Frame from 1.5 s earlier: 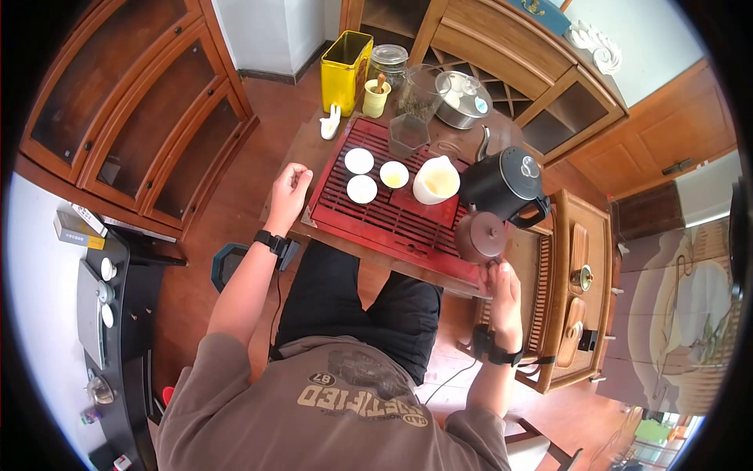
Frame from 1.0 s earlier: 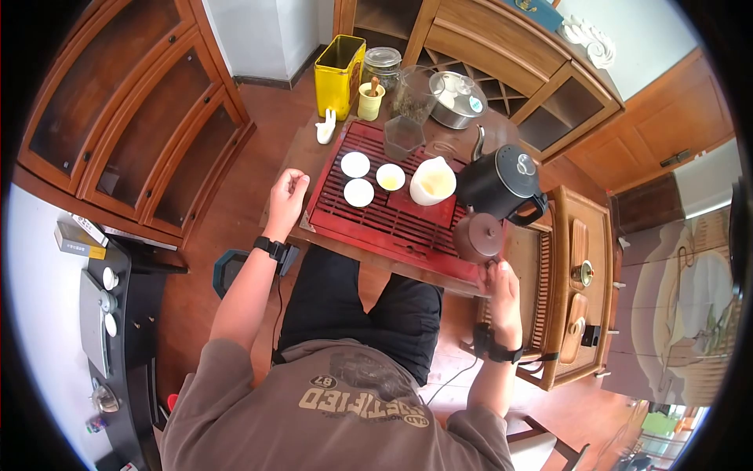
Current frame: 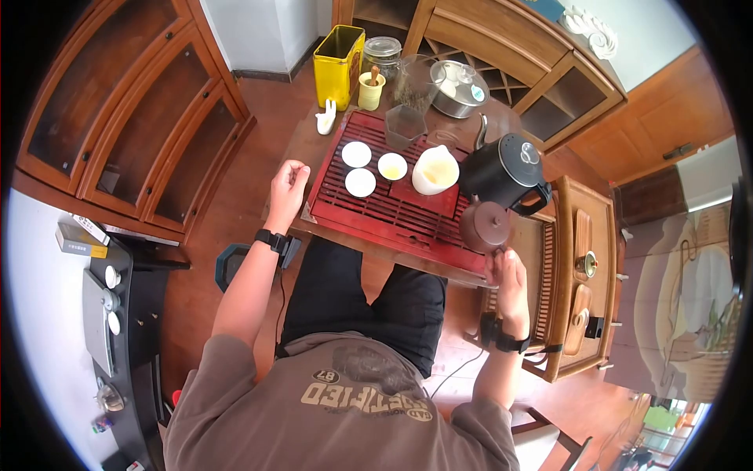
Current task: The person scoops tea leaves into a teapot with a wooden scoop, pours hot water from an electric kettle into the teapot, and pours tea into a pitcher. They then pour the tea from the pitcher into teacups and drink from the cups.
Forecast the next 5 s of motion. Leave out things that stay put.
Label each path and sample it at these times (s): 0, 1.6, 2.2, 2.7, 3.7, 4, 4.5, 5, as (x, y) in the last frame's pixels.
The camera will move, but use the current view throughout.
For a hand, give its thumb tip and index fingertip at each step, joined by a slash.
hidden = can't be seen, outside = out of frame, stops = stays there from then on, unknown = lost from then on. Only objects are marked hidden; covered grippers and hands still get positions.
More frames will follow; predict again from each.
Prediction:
brown clay teapot: (485, 226) (484, 222) (453, 237) (453, 237) (486, 221) stops
brown clay teapot lid: (492, 223) (491, 219) (455, 234) (455, 234) (494, 218) stops
right hand: (508, 249)/(495, 265) (507, 246)/(496, 267) (471, 258)/(455, 267) (465, 259)/(450, 275) (501, 246)/(492, 267) (503, 243)/(496, 267) stops

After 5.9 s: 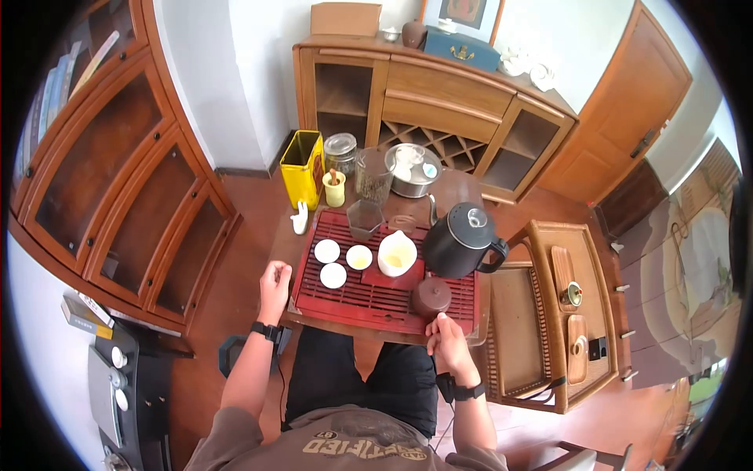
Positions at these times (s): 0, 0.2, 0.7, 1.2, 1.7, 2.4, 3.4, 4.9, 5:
brown clay teapot: (432, 298) (432, 298) (433, 297) (432, 297) (434, 295) (470, 288) (436, 274) (439, 262) (439, 261)
brown clay teapot lid: (434, 294) (435, 294) (436, 293) (436, 292) (438, 291) (475, 282) (439, 266) (439, 254) (439, 253)
white ceramic tea pitcher: (397, 254) (397, 254) (397, 254) (397, 254) (401, 252) (406, 269) (393, 273) stops
left hand: (289, 267)/(287, 271) (289, 266)/(287, 270) (288, 266)/(287, 270) (307, 259)/(302, 257) (406, 270)/(405, 236) (409, 288)/(407, 248) (275, 265)/(270, 262) (285, 272)/(280, 269) (285, 271)/(280, 269)
right hand: (443, 314)/(435, 332) (442, 314)/(434, 331) (443, 314)/(434, 330) (443, 312)/(434, 328) (445, 306)/(438, 325) (497, 294)/(498, 317) (462, 272)/(472, 294) (465, 254)/(474, 275) (465, 253)/(475, 274)

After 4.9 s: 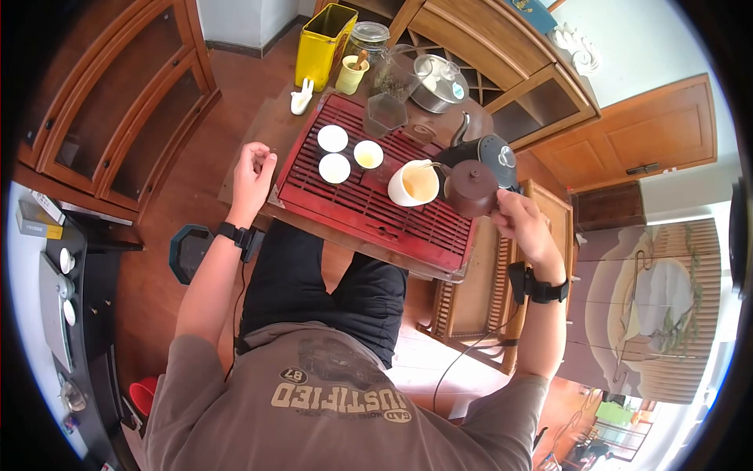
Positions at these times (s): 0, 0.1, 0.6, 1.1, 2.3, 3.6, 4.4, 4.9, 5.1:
brown clay teapot: (471, 188) (471, 187) (475, 185) (484, 187) (494, 185) (470, 195) (495, 183) (500, 180) (502, 177)
brown clay teapot lid: (473, 180) (473, 179) (477, 177) (486, 179) (495, 178) (470, 188) (498, 175) (503, 172) (505, 171)
right hand: (501, 190)/(504, 216) (503, 189)/(505, 214) (506, 186)/(511, 215) (515, 187)/(516, 213) (525, 187)/(525, 212) (495, 194)/(496, 220) (527, 184)/(527, 212) (531, 183)/(528, 208) (534, 182)/(529, 207)

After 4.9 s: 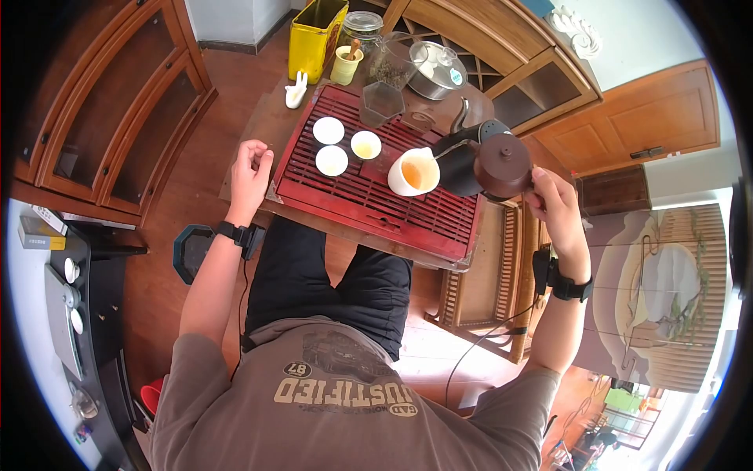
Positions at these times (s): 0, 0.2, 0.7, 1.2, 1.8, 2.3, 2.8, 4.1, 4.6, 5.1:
brown clay teapot: (502, 166) (505, 164) (491, 170) (478, 177) (488, 170) (492, 165) (500, 160) (507, 154) (512, 150) (515, 148)
brown clay teapot lid: (505, 158) (507, 156) (491, 163) (476, 171) (485, 166) (490, 160) (499, 155) (505, 153) (509, 148) (512, 147)
right hand: (535, 169)/(532, 195) (538, 168)/(533, 194) (521, 174)/(516, 197) (503, 178)/(503, 200) (515, 174)/(514, 197) (520, 168)/(515, 187) (529, 168)/(525, 186) (532, 168)/(533, 183) stops

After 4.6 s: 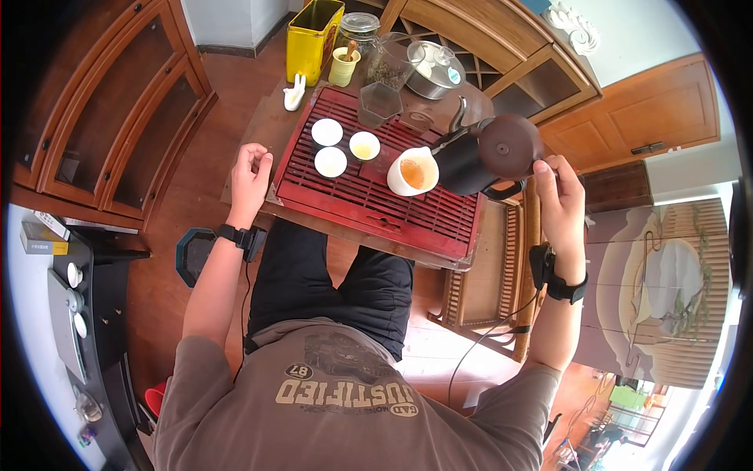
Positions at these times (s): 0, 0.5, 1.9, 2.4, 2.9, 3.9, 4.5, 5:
brown clay teapot: (509, 147) (513, 146) (469, 156) (455, 171) (465, 153) (459, 153) (469, 147) (450, 161)
brown clay teapot lid: (507, 146) (509, 144) (458, 162) (445, 178) (453, 163) (447, 165) (455, 161) (440, 175)
right hand: (536, 163)/(537, 180) (535, 163)/(536, 178) (480, 177)/(498, 181) (461, 184)/(484, 188) (469, 176)/(496, 181) (464, 175)/(488, 175) (476, 176)/(502, 175) (456, 184)/(478, 183)

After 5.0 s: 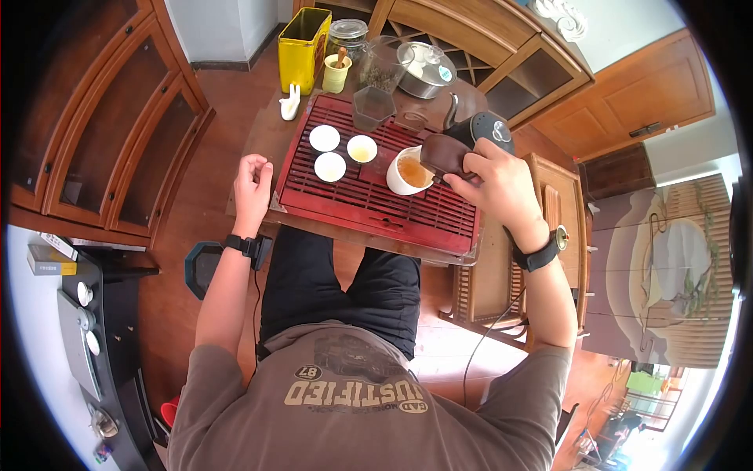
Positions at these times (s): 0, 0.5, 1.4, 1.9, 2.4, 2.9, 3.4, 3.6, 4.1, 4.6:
brown clay teapot: (445, 157) (461, 147) (470, 197) (440, 220) (433, 221) (423, 223) (428, 223) (427, 221) (425, 222) (438, 223)
brown clay teapot lid: (435, 171) (450, 163) (475, 194) (442, 216) (435, 218) (424, 219) (445, 224) (442, 221) (439, 221) (434, 200)
left hand: (269, 164)/(265, 162) (268, 163)/(264, 162) (264, 162)/(261, 156) (418, 191)/(426, 152) (425, 184)/(436, 143) (421, 181)/(432, 141) (440, 226)/(444, 214) (439, 224)/(437, 216) (437, 224)/(436, 219) (425, 187)/(426, 188)
right hand: (452, 178)/(474, 175) (473, 176)/(497, 173) (490, 209)/(480, 233) (456, 235)/(439, 251) (441, 243)/(431, 261) (436, 243)/(425, 254) (440, 241)/(429, 249) (439, 241)/(431, 250) (439, 240)/(432, 252) (452, 248)/(445, 260)

